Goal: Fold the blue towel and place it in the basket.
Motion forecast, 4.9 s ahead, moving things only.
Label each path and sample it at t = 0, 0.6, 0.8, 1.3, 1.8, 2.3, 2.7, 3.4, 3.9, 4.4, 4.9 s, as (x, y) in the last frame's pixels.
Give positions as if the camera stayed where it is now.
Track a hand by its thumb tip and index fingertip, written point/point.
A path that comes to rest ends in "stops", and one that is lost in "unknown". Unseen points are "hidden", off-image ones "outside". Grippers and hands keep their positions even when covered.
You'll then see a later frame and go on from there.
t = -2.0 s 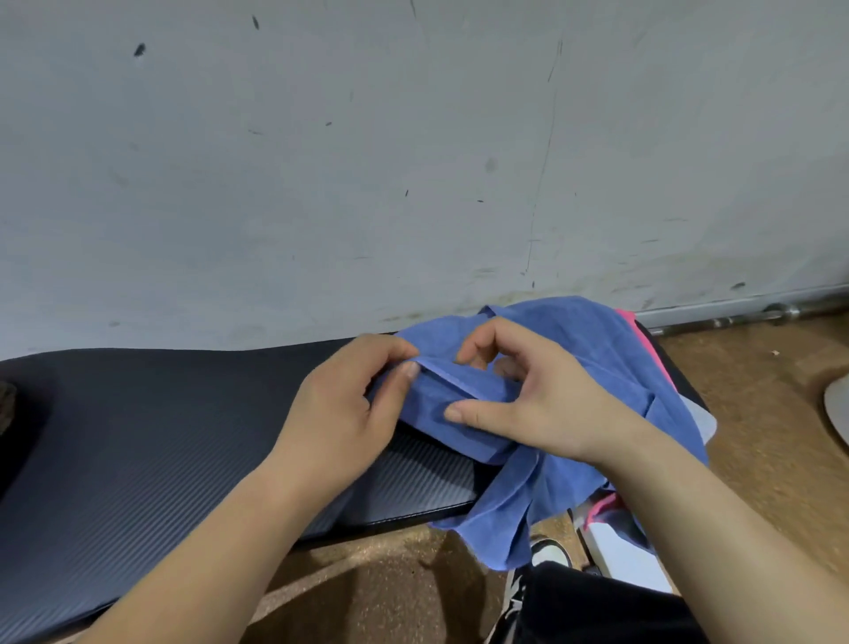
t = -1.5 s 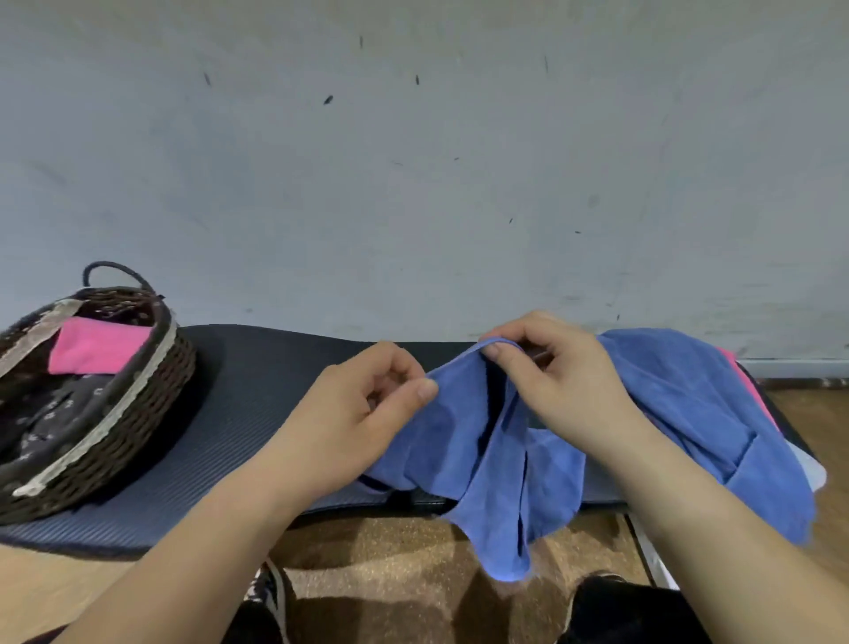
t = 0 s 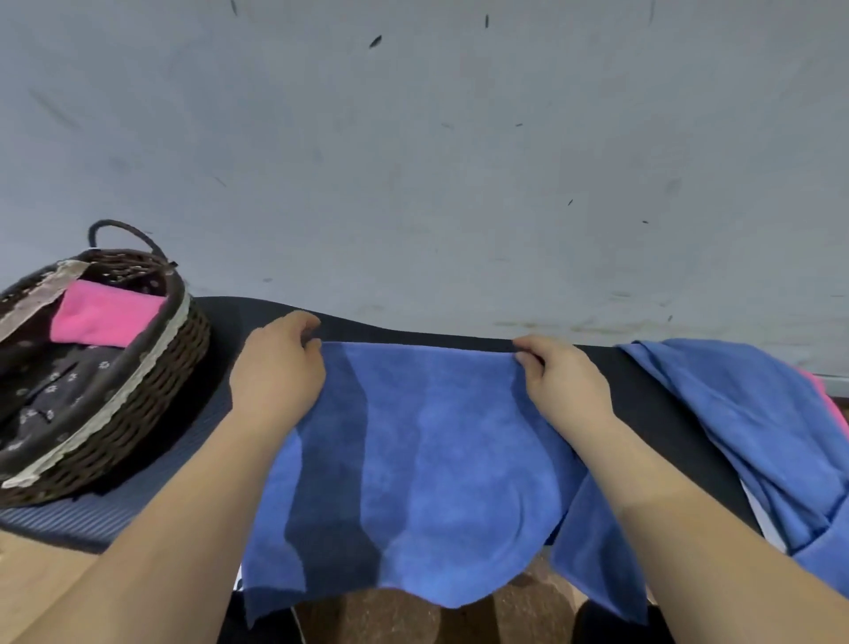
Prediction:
blue towel: (438, 471) (423, 463) (383, 445) (389, 435) (370, 422) (455, 398) (465, 410) (477, 399) (479, 410) (462, 437) (443, 445)
left hand: (312, 342)/(316, 323) (392, 459)/(367, 393) (332, 413)/(310, 365) (362, 433)/(342, 372) (532, 456)/(489, 469) (613, 344)/(593, 361) (626, 432)/(595, 400) (632, 398)/(641, 399) (659, 445)/(639, 391) (642, 495)/(612, 429) (577, 465)/(586, 445)
right hand: (525, 351)/(513, 342) (423, 482)/(460, 399) (395, 447)/(436, 373) (456, 412)/(459, 383) (552, 537)/(582, 502) (670, 423)/(657, 441) (712, 422)/(706, 393) (702, 433)/(697, 408) (697, 436)/(737, 467) (679, 422)/(695, 432) (665, 423)/(689, 384)

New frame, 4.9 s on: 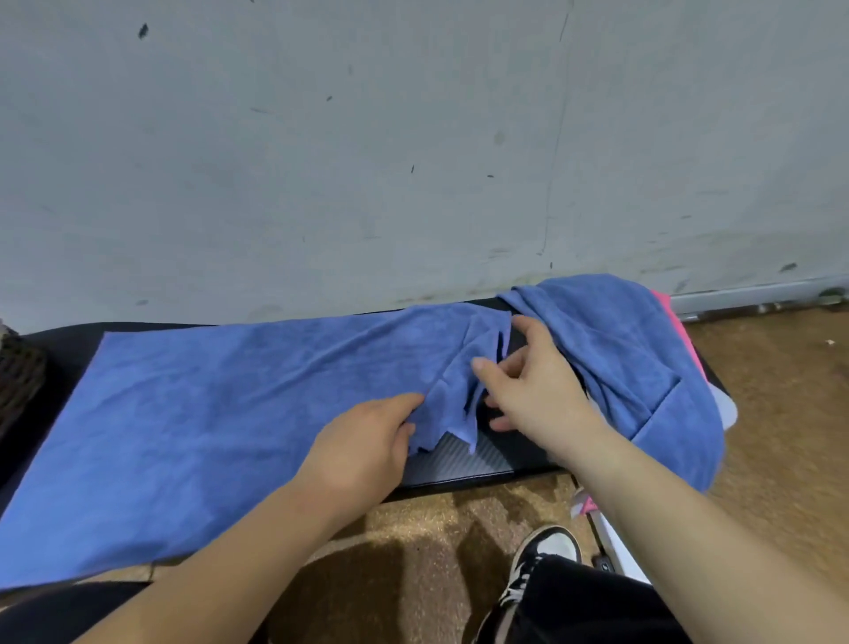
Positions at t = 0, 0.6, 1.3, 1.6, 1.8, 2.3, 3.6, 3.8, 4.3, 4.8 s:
blue towel: (265, 425) (264, 425) (275, 433) (267, 426) (265, 424) (270, 429) (276, 429) (221, 442) (205, 448) (214, 446)
left hand: (409, 416)/(425, 396) (419, 407)/(435, 392) (534, 495)/(510, 428) (508, 435)/(505, 450) (489, 421)/(498, 415) (473, 403)/(472, 419) (184, 478)/(184, 474) (96, 507)/(111, 490) (55, 519)/(77, 499) (63, 517)/(53, 501)
right hand: (480, 359)/(504, 319) (507, 382)/(506, 379) (539, 398)/(551, 393) (536, 367)/(541, 365) (516, 352)/(526, 366) (504, 296)/(506, 294) (275, 252)/(285, 266) (199, 273)/(211, 285) (171, 306)/(174, 324) (181, 324)/(175, 310)

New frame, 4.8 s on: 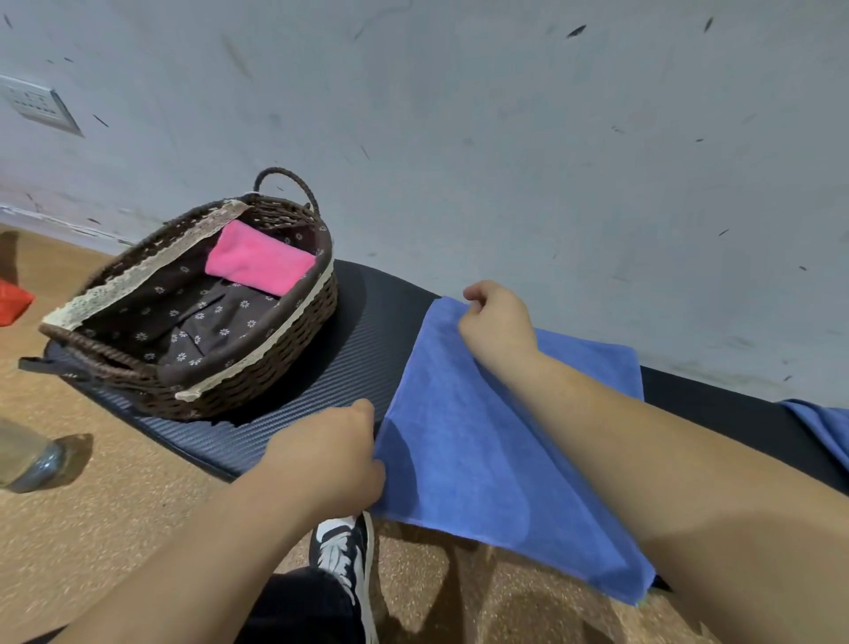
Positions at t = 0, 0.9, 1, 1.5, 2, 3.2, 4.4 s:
blue towel: (497, 445) (551, 467) (547, 465) (542, 463) (543, 455) (583, 470) (643, 471)
left hand: (376, 454)/(365, 434) (419, 428)/(414, 419) (412, 431)/(412, 422) (406, 431)/(412, 431) (409, 420)/(407, 421) (505, 414)/(468, 413) (669, 560)/(628, 458)
right hand: (481, 309)/(470, 291) (534, 354)/(537, 354) (526, 327)/(526, 324) (517, 325)/(518, 332) (533, 300)/(534, 302) (593, 432)/(623, 390) (676, 546)/(681, 471)

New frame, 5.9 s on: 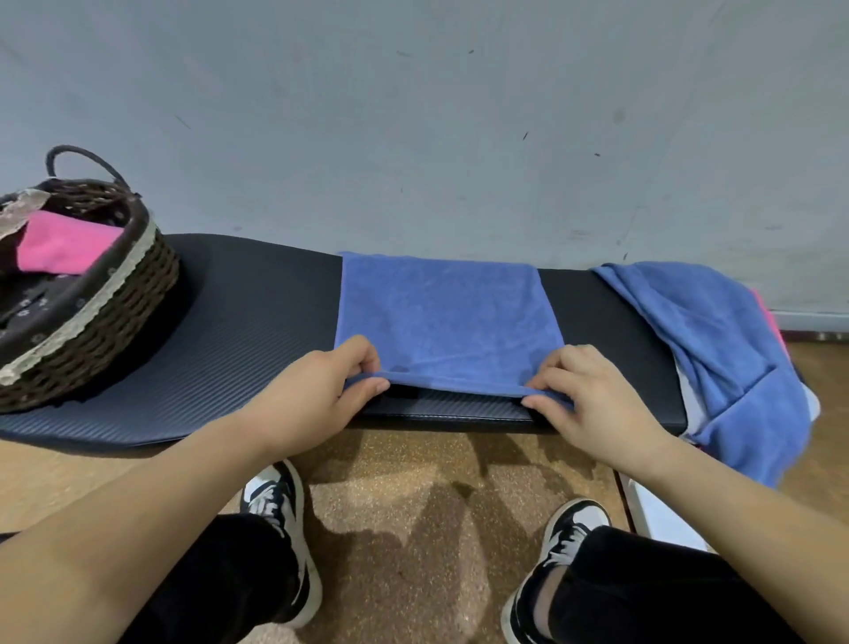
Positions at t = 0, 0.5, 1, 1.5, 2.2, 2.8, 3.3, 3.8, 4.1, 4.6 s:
blue towel: (448, 328) (453, 371) (450, 340) (449, 339) (432, 345) (432, 342) (487, 365) (481, 348) stops
left hand: (385, 382)/(369, 380) (366, 375)/(356, 374) (358, 286)/(364, 286) (359, 290)/(356, 289) (371, 303)/(359, 291) (382, 263)/(370, 269) (521, 318)/(503, 314) (474, 357)/(465, 334) (485, 367)/(494, 325) (451, 345)/(440, 318)
right hand: (529, 397)/(531, 393) (554, 384)/(563, 387) (522, 287)/(528, 295) (526, 286)/(530, 296) (486, 312)/(496, 286) (476, 309)/(490, 286) (527, 313)/(537, 341) (500, 313)/(517, 320) (508, 314)/(527, 312) (505, 363)/(507, 306)

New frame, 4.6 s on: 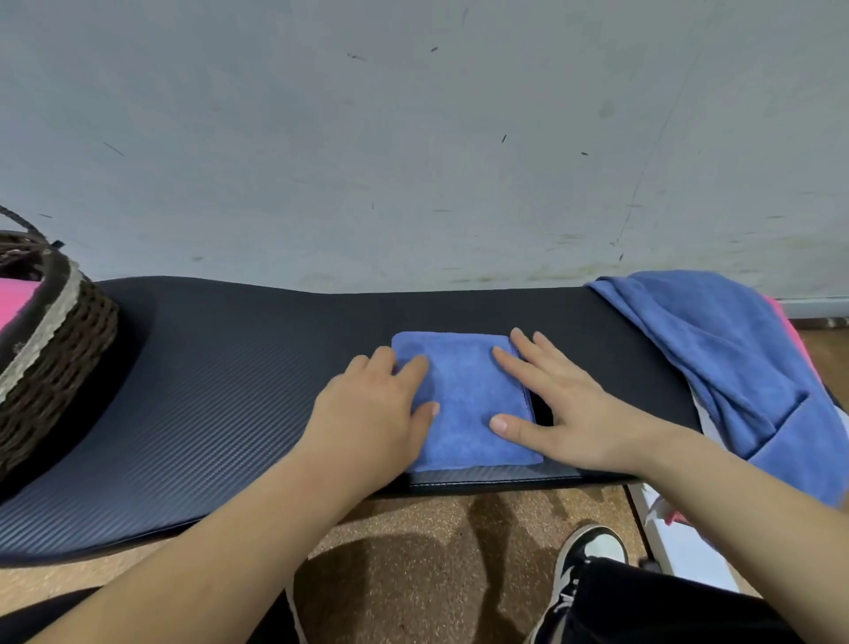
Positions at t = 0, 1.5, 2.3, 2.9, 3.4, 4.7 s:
blue towel: (464, 401) (470, 388) (455, 399) (276, 417) outside (17, 367)
left hand: (432, 401)/(419, 365) (483, 402)/(485, 364) (420, 444)/(453, 376) (201, 453)/(205, 345) outside outside/(1, 326)
right hand: (496, 420)/(496, 345) (508, 364)/(502, 321) (473, 394)/(461, 333) (316, 450)/(297, 345) outside outside

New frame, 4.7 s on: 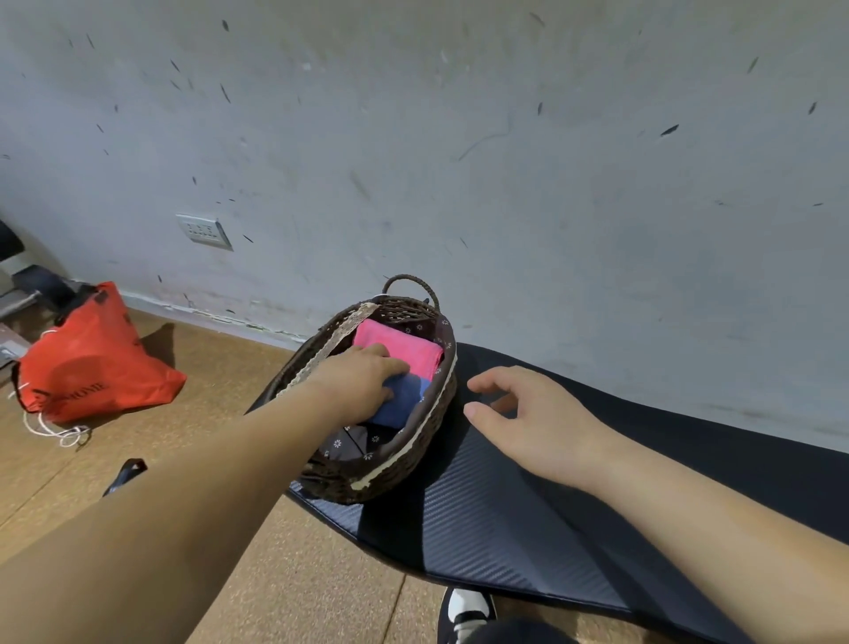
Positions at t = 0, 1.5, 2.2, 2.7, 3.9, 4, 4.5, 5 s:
blue towel: (398, 398) hidden hidden (369, 390) stops
blue towel: hidden outside hidden hidden (763, 560) (732, 545) (737, 556) (713, 540)
left hand: (386, 389)/(405, 369) outside outside outside (549, 401)/(549, 412) (545, 390)/(545, 396) (646, 507)/(597, 443) (613, 486)/(585, 421)
right hand: (468, 402)/(463, 381) outside outside outside (834, 426)/(826, 435) (810, 429)/(802, 438) (733, 537)/(746, 486) (705, 525)/(718, 467)

